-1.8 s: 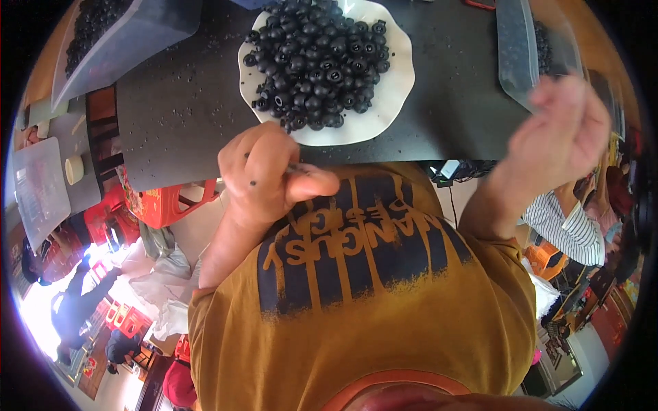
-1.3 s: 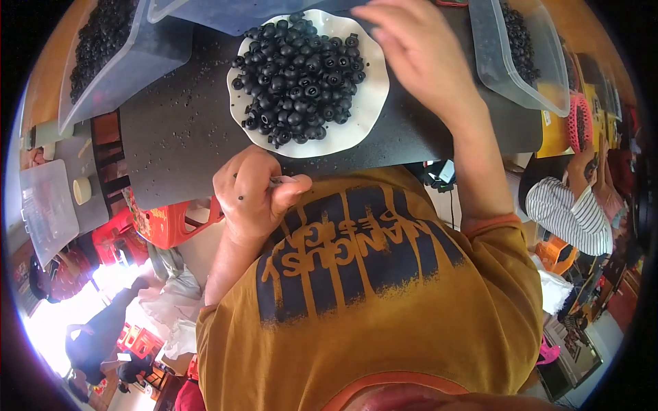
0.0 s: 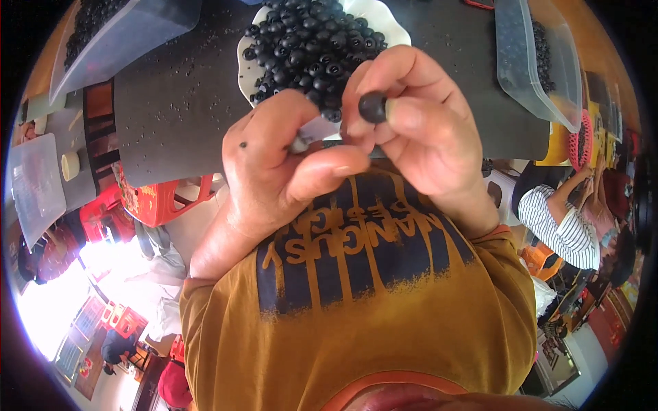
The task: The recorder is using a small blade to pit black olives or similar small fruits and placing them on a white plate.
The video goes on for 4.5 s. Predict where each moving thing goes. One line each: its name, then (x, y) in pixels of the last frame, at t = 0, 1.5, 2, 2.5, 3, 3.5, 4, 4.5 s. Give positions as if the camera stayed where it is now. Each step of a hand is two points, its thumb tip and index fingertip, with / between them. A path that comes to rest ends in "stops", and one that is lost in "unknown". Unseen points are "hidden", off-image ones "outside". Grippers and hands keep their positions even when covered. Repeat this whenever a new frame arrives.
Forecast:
small metal blade: (315, 132) (347, 171) (299, 162) (316, 160) (320, 160) (321, 155) (301, 149) (323, 137)
small round black cap: (373, 107) (346, 159) (569, 68) hidden hidden hidden hidden hidden
small round black cap: hidden hidden hidden hidden hidden (368, 46) (361, 59) (329, 150)
left hand: (367, 169)/(308, 137) (380, 188)/(320, 148) (340, 178)/(279, 160) (348, 172)/(294, 160) (343, 170)/(291, 163) (342, 165)/(291, 161) (341, 161)/(288, 153) (368, 187)/(309, 140)
right hand: (402, 104)/(369, 93) (365, 142)/(354, 149) (577, 75)/(575, 70) (388, 49)/(384, 26) (373, 47)/(374, 35) (379, 51)/(378, 43) (384, 65)/(376, 49) (367, 149)/(346, 126)

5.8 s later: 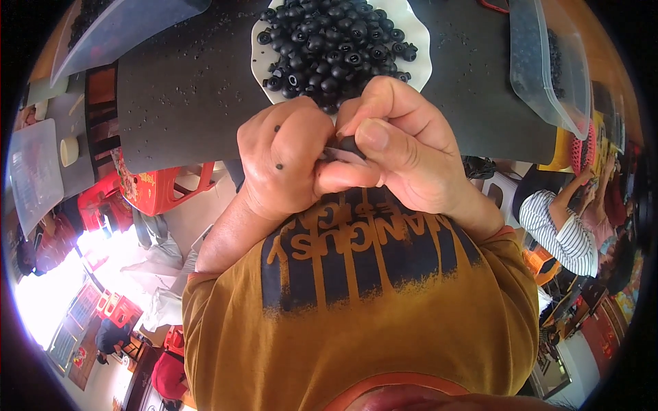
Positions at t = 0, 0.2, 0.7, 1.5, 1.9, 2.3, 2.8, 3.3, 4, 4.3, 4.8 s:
small metal blade: (344, 156) (342, 143) (352, 153) (360, 144) (303, 145) (315, 141) (331, 145) (340, 130) (378, 127) (374, 130) (376, 159)
small round black cap: (351, 146) (354, 146) (355, 149) (360, 131) (432, 101) hidden hidden hidden hidden hidden hidden
small round black cap: (409, 52) (409, 52) (409, 52) (409, 52) (409, 52) (409, 52) (424, 49) (455, 58) (389, 131) (383, 135) (379, 142)
left hand: (384, 186)/(320, 140) (385, 184)/(316, 134) (386, 182)/(319, 142) (391, 166)/(325, 138) (352, 156)/(287, 144) (354, 148)/(294, 142) (360, 156)/(304, 147) (376, 149)/(316, 133) (410, 183)/(353, 128) (405, 184)/(352, 124) (401, 186)/(344, 137)
right hand: (377, 125)/(363, 135) (378, 123)/(361, 133) (375, 123)/(365, 132) (385, 114)/(373, 124) (465, 97)/(450, 93) (575, 69)/(585, 68) (412, 58)/(419, 42) (450, 64)/(449, 59) (410, 115)/(382, 118) (405, 128)/(385, 123) (401, 142)/(383, 141)

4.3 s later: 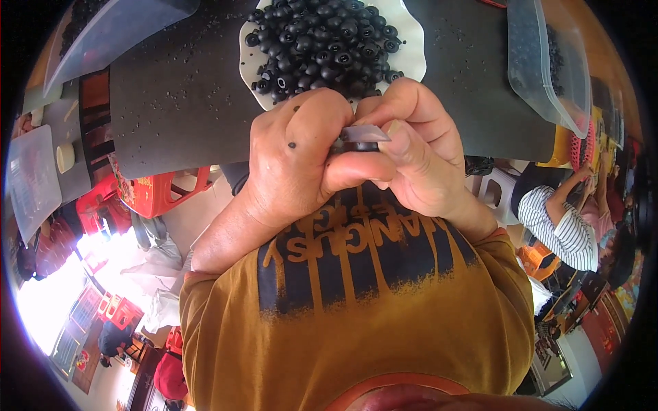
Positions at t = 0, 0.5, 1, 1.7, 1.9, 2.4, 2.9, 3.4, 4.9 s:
small metal blade: (363, 134) (366, 162) (307, 162) (291, 147) (296, 147) (308, 141) (345, 128) (364, 140) (359, 146)
small round black cap: (366, 144) (363, 151) (504, 76) hidden hidden hidden hidden hidden hidden
small round black cap: (394, 77) (394, 77) (394, 77) (394, 77) (400, 75) (400, 93) (401, 126) (368, 149) (363, 135)
left hand: (395, 189)/(340, 127) (392, 191)/(333, 140) (364, 190)/(290, 151) (342, 153)/(280, 142) (343, 153)/(280, 144) (348, 150)/(289, 137) (391, 180)/(326, 133) (394, 197)/(338, 136) (394, 173)/(332, 123)
right hand: (393, 131)/(373, 126) (390, 147)/(371, 145) (527, 100)/(531, 75) (401, 87)/(405, 72) (399, 86)/(407, 75) (420, 78)/(428, 72) (429, 105)/(400, 101) (392, 115)/(367, 126) (386, 109)/(362, 125)

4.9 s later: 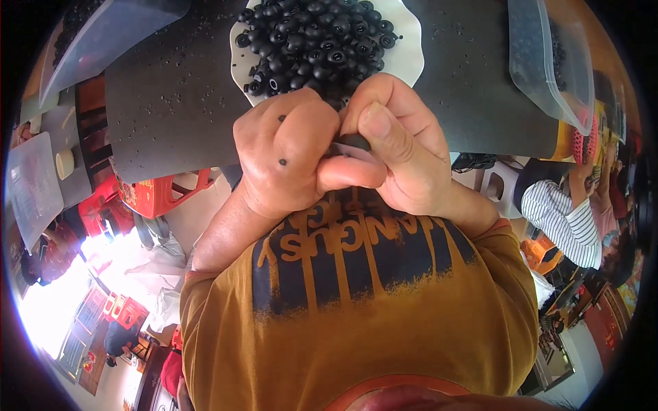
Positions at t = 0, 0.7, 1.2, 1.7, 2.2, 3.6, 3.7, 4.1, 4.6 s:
small metal blade: (353, 152) (332, 159) (333, 170) (333, 169) (333, 165) (341, 136) (345, 140) (340, 134) (345, 135)
small round black cap: (387, 40) (387, 40) (387, 40) (386, 40) (386, 40) (352, 143) (351, 147) stops
left hand: (390, 180)/(324, 127) (369, 182)/(295, 155) (364, 186)/(296, 167) (362, 184)/(294, 169) (362, 179)/(296, 165) (384, 192)/(321, 135) (383, 194)/(322, 138) stops
right hand: (378, 115)/(354, 132) (576, 56)/(586, 55) (396, 47)/(391, 30) (398, 52)/(395, 45) (400, 52)/(402, 43) (389, 139)/(351, 123) (390, 140)/(349, 127) (376, 134)/(345, 127) (383, 126)/(346, 127)

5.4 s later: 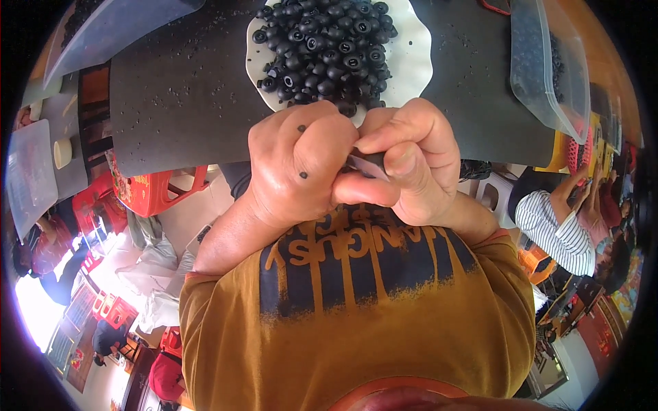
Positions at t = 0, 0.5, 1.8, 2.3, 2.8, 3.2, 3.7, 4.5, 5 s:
small metal blade: (368, 166) (359, 154) (355, 155) (352, 167) (333, 157) (323, 151) (308, 163) (307, 158) (315, 149)
small round black cap: (371, 161) (371, 160) (357, 155) (353, 160) (502, 91) (564, 45) hidden hidden hidden
left hand: (394, 185)/(339, 137) (402, 195)/(328, 143) (395, 195)/(326, 136) (375, 165)/(324, 139) (376, 183)/(305, 152) (353, 159)/(295, 153) (339, 169)/(290, 165) (333, 161)/(292, 161) (346, 154)/(302, 149)
right hand: (400, 159)/(372, 146) (406, 148)/(374, 145) (387, 139)/(363, 141) (380, 145)/(358, 150) (521, 93)/(506, 77) (578, 60)/(578, 55) (409, 23)/(393, 6) (409, 31)/(402, 17) (409, 32)/(399, 17)

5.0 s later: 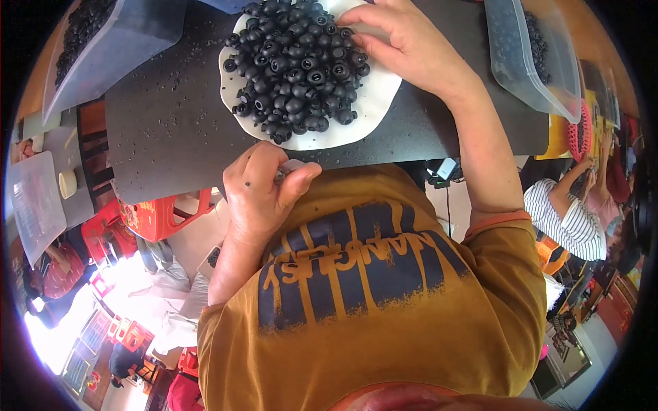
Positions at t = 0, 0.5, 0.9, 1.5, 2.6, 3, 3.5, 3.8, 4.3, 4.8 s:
small metal blade: (291, 166) (278, 160) (271, 158) (273, 183) (303, 208) (314, 216) (309, 217) (310, 212) (295, 202) (285, 199)
small round black cap: hidden (350, 34) (352, 70) (355, 171) (309, 226) (310, 227) (308, 228) (306, 225) (448, 131) (533, 27)
left hand: (321, 168)/(279, 168) (311, 162)/(274, 165) (299, 160)/(270, 165) (295, 198)/(283, 187) unknown
right hand: (368, 36)/(357, 23) (366, 37)/(356, 23) (375, 21)/(377, 15) (388, 163)/(347, 146) (325, 206)/(309, 205) (327, 207)/(312, 210) (324, 210)/(312, 214) (321, 208)/(309, 209) (451, 132)/(444, 118) (530, 44)/(537, 32)

